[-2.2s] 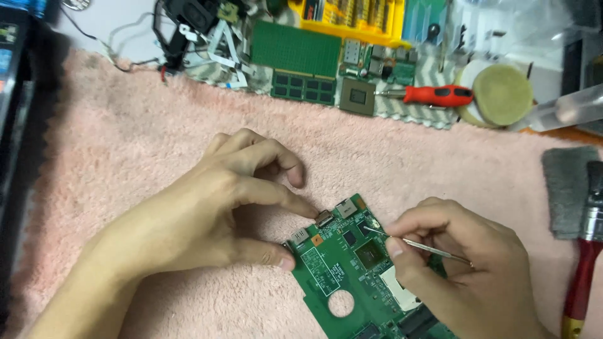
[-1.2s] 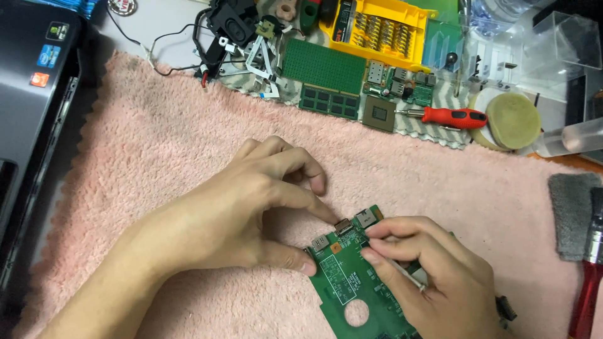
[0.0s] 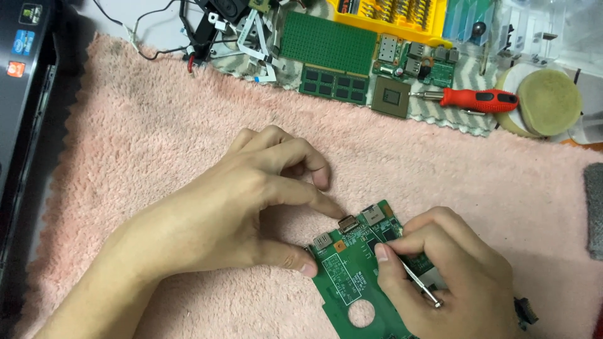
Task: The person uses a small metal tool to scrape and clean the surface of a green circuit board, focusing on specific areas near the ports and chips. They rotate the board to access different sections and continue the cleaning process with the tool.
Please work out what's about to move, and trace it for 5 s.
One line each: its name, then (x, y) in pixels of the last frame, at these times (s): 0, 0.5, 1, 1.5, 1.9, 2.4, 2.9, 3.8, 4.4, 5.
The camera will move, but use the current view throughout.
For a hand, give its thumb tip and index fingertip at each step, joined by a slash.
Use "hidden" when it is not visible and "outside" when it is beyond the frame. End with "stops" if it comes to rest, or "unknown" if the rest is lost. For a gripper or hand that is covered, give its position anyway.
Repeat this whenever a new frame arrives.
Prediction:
right hand: (379, 246)/(392, 256) (376, 249)/(394, 265) (374, 246)/(390, 265) (371, 246)/(394, 269) (369, 242)/(397, 271) stops

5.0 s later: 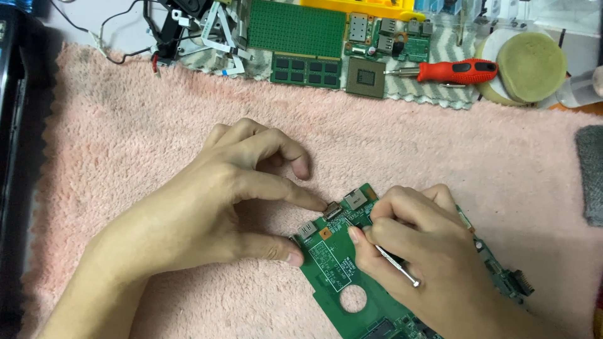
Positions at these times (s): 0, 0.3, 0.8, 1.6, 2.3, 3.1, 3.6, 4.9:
small silver metal precision screwdriver: (383, 253) (383, 252) (382, 251) (397, 251) (392, 250) (386, 250) stops
right hand: (353, 231)/(384, 257) (353, 229)/(385, 255) (353, 228)/(385, 254) (365, 231)/(378, 244) (385, 222)/(365, 193) (364, 228)/(359, 228) (367, 228)/(357, 221) (369, 225)/(357, 220)

